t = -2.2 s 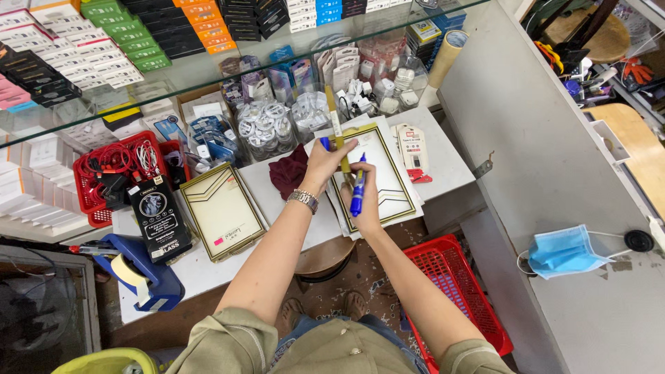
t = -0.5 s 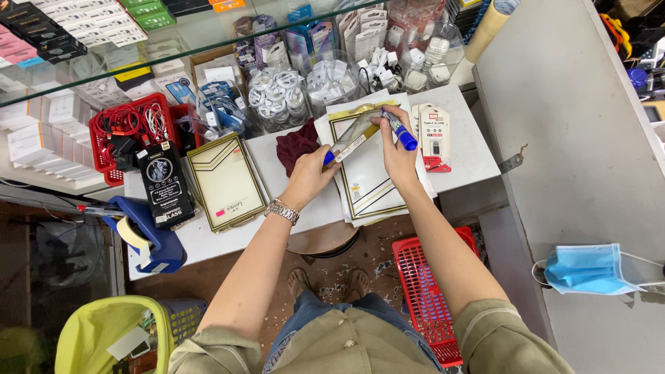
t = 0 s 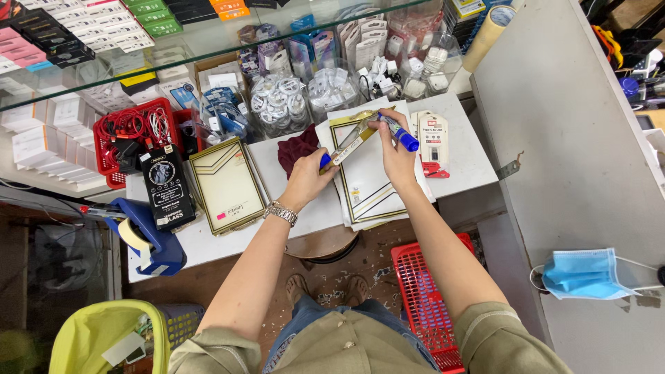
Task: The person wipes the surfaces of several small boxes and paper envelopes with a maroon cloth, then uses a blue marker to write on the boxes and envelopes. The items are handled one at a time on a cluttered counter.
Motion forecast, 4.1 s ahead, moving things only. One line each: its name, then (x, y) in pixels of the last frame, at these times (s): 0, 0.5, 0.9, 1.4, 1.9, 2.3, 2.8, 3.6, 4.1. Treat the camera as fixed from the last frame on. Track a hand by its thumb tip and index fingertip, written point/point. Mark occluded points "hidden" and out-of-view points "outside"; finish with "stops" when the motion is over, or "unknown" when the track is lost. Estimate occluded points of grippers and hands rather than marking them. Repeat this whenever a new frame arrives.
blue marker: (398, 132) (404, 133) (319, 155) (251, 164) (253, 176) (353, 149) (420, 160) (373, 138) (380, 152)
blue marker cap: (324, 160) (320, 157) (273, 153) (189, 176) (206, 187) (293, 156) (335, 159) (318, 156) (330, 145)
small gold-edged box with handwriting: (353, 139) (352, 135) (294, 132) (202, 170) (215, 172) (226, 175) stops
large gold-edged white box: (370, 175) (370, 175) (370, 175) (370, 175) (370, 175) (370, 175) (379, 163) (341, 128) (355, 142)
left hand: (336, 167)/(325, 164) (333, 164)/(322, 161) (291, 149)/(281, 159) (196, 166)/(200, 178) (216, 183)/(212, 192) (305, 155)/(301, 161) (348, 159)/(343, 163) (330, 154)/(329, 156) (343, 147)/(342, 146)
right hand: (382, 124)/(381, 115) (378, 127)/(384, 121) (299, 154)/(305, 145) (232, 168)/(237, 154) (246, 178)/(249, 162) (341, 147)/(351, 136) (410, 160)/(421, 150) (340, 155)/(360, 114) (359, 155)/(382, 131)

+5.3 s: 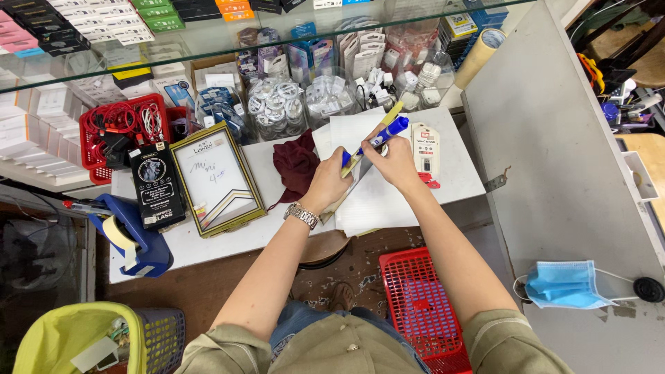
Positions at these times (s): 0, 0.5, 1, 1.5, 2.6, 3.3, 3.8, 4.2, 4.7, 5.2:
blue marker: (383, 136) (383, 135) (387, 133) (420, 128) (210, 152) (289, 163) (407, 173) (415, 165) (419, 169) (403, 123)
blue marker cap: (346, 158) (345, 158) (346, 157) (341, 158) (144, 158) (242, 168) (319, 173) (320, 174) (314, 173) (314, 167)
large gold-edged white box: (364, 158) (363, 157) (364, 156) (363, 152) (148, 125) (220, 176) stops
white envelope marked 12.9 2020: (376, 197) (376, 197) (376, 197) (376, 197) (376, 197) (376, 197) (369, 172) (376, 171) (371, 173) (447, 146)
white envelope with GLASS print: hidden hidden hidden hidden (323, 147) (323, 147) (323, 147) (323, 147) (321, 143) (359, 168)
left hand: (351, 177)/(344, 158) (350, 176)/(343, 158) (350, 175)/(345, 161) (347, 173)/(341, 162) (167, 160)/(153, 157) (253, 167)/(247, 170) (331, 178)/(324, 177) (336, 177)/(326, 177) (335, 169)/(324, 172) (326, 161)/(325, 166)
right hand: (364, 145)/(368, 143) (365, 146)/(369, 145) (368, 143)/(372, 143) (396, 120)/(398, 115) (191, 157)/(193, 150) (275, 162)/(282, 151) (399, 175)/(410, 163) (404, 168)/(419, 156) (406, 173)/(417, 162) (411, 129)/(405, 108)

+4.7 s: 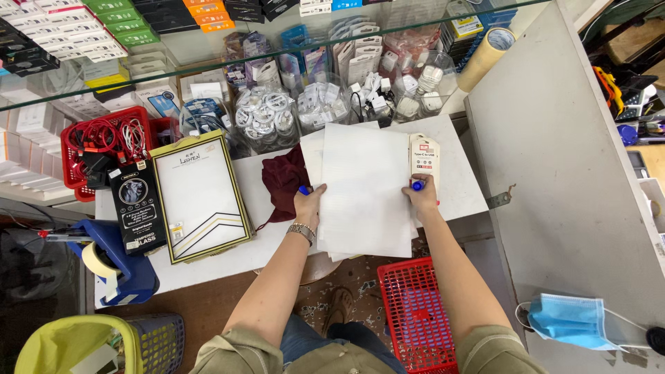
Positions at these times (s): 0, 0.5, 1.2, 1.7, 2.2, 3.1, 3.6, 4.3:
blue marker: (418, 185) (395, 148) (406, 190) (412, 179) (395, 184) (245, 193) (331, 162) (413, 186)
blue marker cap: (303, 190) (303, 185) (306, 187) (310, 187) (305, 189) (153, 203) (244, 173) (323, 190)
white envelope marked 12.9 2020: (365, 190) (444, 176) (418, 181) (399, 181) (349, 185) (213, 198) (216, 194) (216, 193)
white envelope with GLASS print: (311, 158) (352, 185) (340, 190) (336, 189) hidden hidden hidden hidden
gold-edged box with gold and black back: hidden hidden hidden hidden hidden (341, 193) (347, 193) (366, 186)
left hand: (326, 186)/(315, 189) (316, 178)/(316, 183) (327, 184)/(313, 186) (333, 188)/(315, 190) (323, 186)/(311, 189) (169, 201)/(155, 201) (256, 176)/(245, 171) (335, 193)/(327, 195)
right hand: (403, 189)/(415, 177) (404, 153)/(397, 132) (399, 189)/(409, 174) (407, 184)/(411, 164) (387, 184)/(402, 169) (238, 195)/(241, 178) (318, 157)/(330, 145) (400, 190)/(412, 174)

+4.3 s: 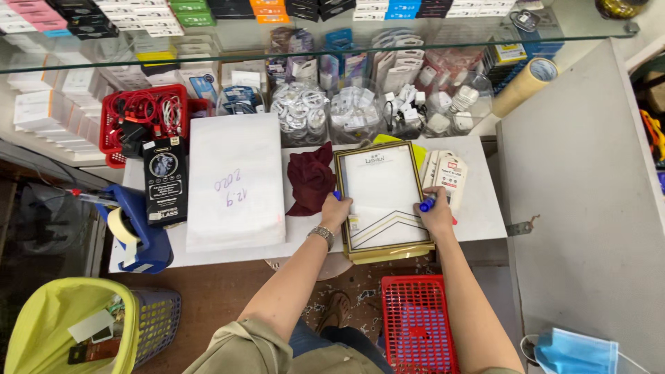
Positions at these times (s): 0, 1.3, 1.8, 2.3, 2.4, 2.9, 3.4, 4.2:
blue marker: (428, 204) (359, 165) (360, 170) (378, 167) (370, 173) (346, 179) (269, 179) (292, 170)
blue marker cap: (338, 195) (322, 158) (333, 157) (313, 162) (305, 166) (288, 189) (240, 203) (290, 198)
gold-edged box with gold and black back: (381, 197) (344, 161) (346, 166) (355, 175) (353, 174) (323, 191) (329, 186) (329, 186)
left hand: (350, 200)/(341, 201) (349, 166)/(327, 163) (346, 176)/(332, 165) (328, 165)/(319, 156) (322, 168)/(317, 169) (302, 192)/(286, 177) (243, 212)/(237, 205) (177, 199)/(150, 147)
right hand: (415, 206)/(429, 192) (340, 178)/(352, 151) (347, 173)/(351, 158) (363, 160)/(367, 148) (362, 174)/(362, 154) (326, 176)/(322, 179) (251, 185)/(259, 189) (278, 173)/(298, 180)

